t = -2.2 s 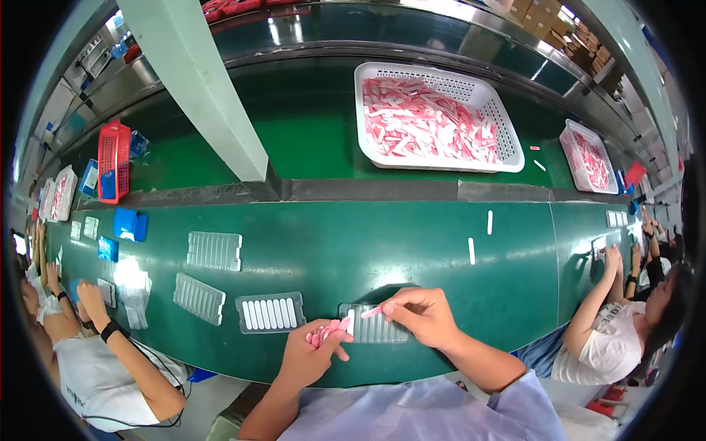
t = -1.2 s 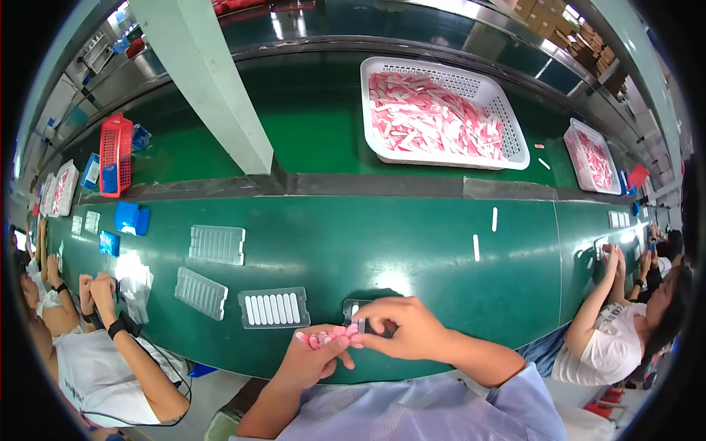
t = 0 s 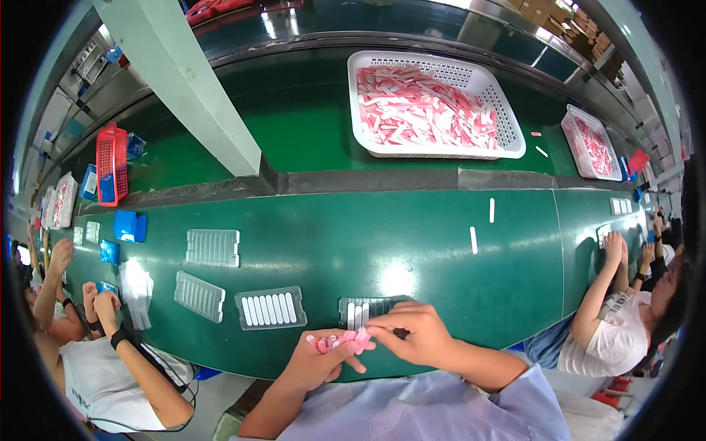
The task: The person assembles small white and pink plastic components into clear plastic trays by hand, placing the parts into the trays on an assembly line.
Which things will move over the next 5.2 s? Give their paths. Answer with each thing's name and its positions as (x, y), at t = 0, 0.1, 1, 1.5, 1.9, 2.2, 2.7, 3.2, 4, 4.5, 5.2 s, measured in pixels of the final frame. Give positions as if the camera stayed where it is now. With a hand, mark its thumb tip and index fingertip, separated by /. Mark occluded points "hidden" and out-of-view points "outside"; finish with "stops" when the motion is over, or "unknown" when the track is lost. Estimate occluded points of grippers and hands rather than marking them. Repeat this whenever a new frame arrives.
bunch of pink and white plastic sticks: (335, 341) (331, 341) (326, 339) (332, 336) (352, 350) (359, 357) (347, 348) (347, 339) (343, 341) (341, 337) (345, 349)
left hand: (358, 342)/(367, 339) (355, 342)/(363, 339) (349, 337)/(357, 333) (353, 337)/(361, 334) (367, 349)/(372, 325) (369, 361)/(375, 332) (372, 351)/(381, 345) (369, 338)/(378, 337) (365, 339)/(373, 337) (361, 334)/(368, 330) (351, 355)/(358, 321)
right hand: (375, 330)/(372, 325) (385, 317)/(384, 311) (401, 314)/(402, 312) (385, 322)/(377, 301) (409, 316)/(412, 312) (394, 341)/(393, 330) (376, 342)/(371, 335) (396, 320)/(393, 317) (412, 312)/(411, 310) (406, 317)/(397, 279) (394, 342)/(385, 310)

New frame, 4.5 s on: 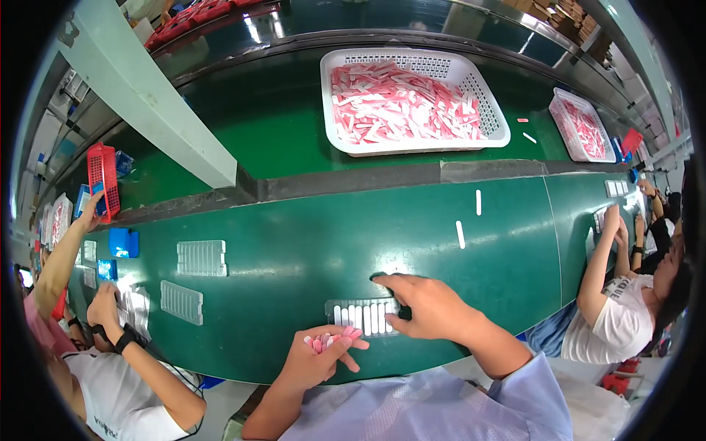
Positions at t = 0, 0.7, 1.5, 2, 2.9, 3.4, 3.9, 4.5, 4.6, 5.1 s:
clear plastic slotted tray: (362, 318) (362, 317) (256, 308) (236, 312) stops
clear plastic slotted tray: (182, 302) (182, 302) (182, 302) (190, 292) (338, 270) stops
clear plastic slotted tray: (202, 258) (202, 258) (202, 258) (225, 254) (408, 261) stops
bunch of pink and white plastic sticks: (331, 340) (337, 351) (281, 374) (185, 309) (334, 313) (319, 324) (288, 314) (289, 316) (279, 316) (304, 320)
left hand: (350, 336)/(358, 330) (342, 356)/(348, 322) (296, 381)/(313, 358) (187, 308)/(174, 290) (331, 317)/(323, 283) (341, 318)/(351, 316) (303, 304)/(314, 303) (310, 308)/(318, 307) (303, 309)/(309, 304) (317, 327)/(326, 304)
right hand: (395, 316)/(382, 278) (385, 342)/(372, 310) (274, 328)/(248, 301) (246, 273)/(235, 261) (429, 277)/(419, 267) (347, 318)/(345, 306) (331, 285)/(324, 279) (323, 287)/(325, 285) (331, 274)/(333, 268) (329, 297)/(324, 286)

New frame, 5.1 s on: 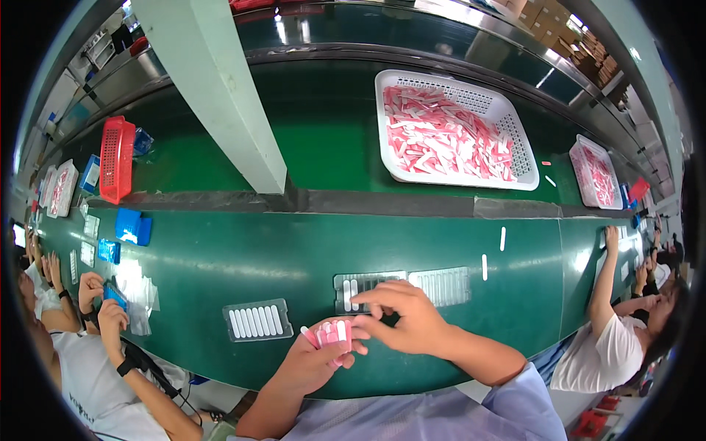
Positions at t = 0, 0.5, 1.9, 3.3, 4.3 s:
bunch of pink and white plastic sticks: (331, 336) (333, 338) (333, 337) (331, 331) (350, 328)
left hand: (345, 344)/(354, 322) (352, 345)/(359, 326) (351, 342)/(362, 317) (347, 328)/(357, 321) (353, 325)/(361, 294)
right hand: (365, 317)/(361, 306) (374, 317)/(374, 315) (372, 336)/(370, 330) (391, 293)/(395, 292) (387, 307)/(386, 301)

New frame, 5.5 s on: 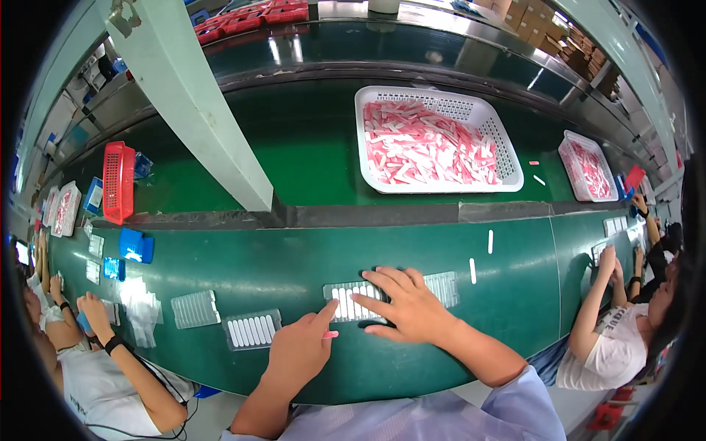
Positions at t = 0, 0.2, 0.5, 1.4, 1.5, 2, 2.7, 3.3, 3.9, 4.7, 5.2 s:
bunch of pink and white plastic sticks: (330, 334) (330, 333) (318, 328) (318, 337) (317, 340) (342, 348) (332, 345) (349, 346) (352, 347) (356, 335) (362, 336)
left hand: (328, 333)/(335, 304) (329, 330)/(335, 302) (341, 336)/(349, 314) (335, 342)/(346, 324) (332, 341)/(344, 324) (362, 355)/(376, 343) (348, 355)/(362, 334) (366, 349)/(369, 314) (366, 345)/(377, 345) (368, 332)/(384, 329) (377, 334)/(387, 332)
right hand: (370, 327)/(362, 295) (366, 332)/(355, 299) (366, 332)/(356, 302) (391, 305)/(388, 296) (390, 315)/(386, 305) (376, 339)/(370, 329) (383, 293)/(382, 281) (381, 348)/(377, 341) (385, 350)/(377, 343) (424, 295)/(417, 303) (431, 278)/(425, 279)

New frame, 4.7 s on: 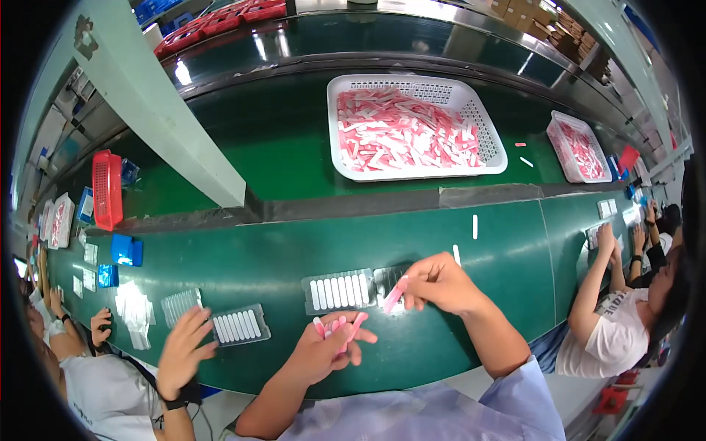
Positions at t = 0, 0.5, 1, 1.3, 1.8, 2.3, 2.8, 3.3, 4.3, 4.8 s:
bunch of pink and white plastic sticks: (338, 327) (344, 328) (347, 327) (349, 328) (346, 328) (352, 329) (354, 331) (352, 333) (355, 332) (381, 329)
left hand: (349, 323)/(366, 320) (359, 326)/(370, 324) (360, 324)/(370, 322) (367, 325)/(377, 324) (361, 326)/(372, 324) (369, 328)/(380, 326) (373, 329)/(380, 329) (371, 331)/(381, 327) (378, 331)/(388, 325) (376, 330)/(387, 300)
right hand: (403, 284)/(397, 292) (410, 266)/(404, 268) (395, 286)/(386, 251) (382, 318)/(381, 314) (400, 285)/(393, 263) (401, 291)/(398, 285) (397, 284)/(394, 273) (409, 291)/(407, 290) (431, 275)/(429, 273) (422, 301)/(420, 291)

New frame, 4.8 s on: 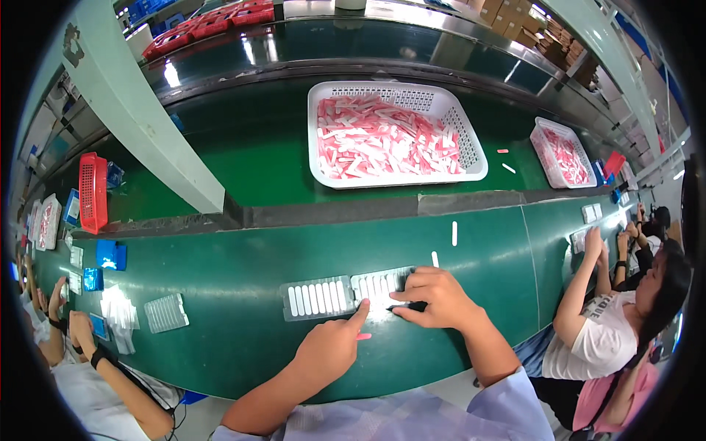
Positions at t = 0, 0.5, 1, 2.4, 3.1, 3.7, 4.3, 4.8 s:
bunch of pink and white plastic sticks: (361, 336) (343, 328) (334, 341) (330, 344) (332, 340) (347, 344) (330, 331) (329, 339)
left hand: (355, 337)/(366, 307) (356, 330)/(367, 314) (348, 341)/(359, 331) (343, 345)/(356, 333) (347, 342)/(359, 330) (369, 354)/(381, 341) (352, 338)/(361, 325) (350, 348)/(364, 333)
right hand: (401, 308)/(399, 298) (395, 315)/(394, 303) (394, 315)/(395, 308) (399, 289)/(402, 257) (389, 315)/(388, 295) (370, 344)/(361, 336) (399, 310)/(402, 301) (385, 319)/(381, 305)

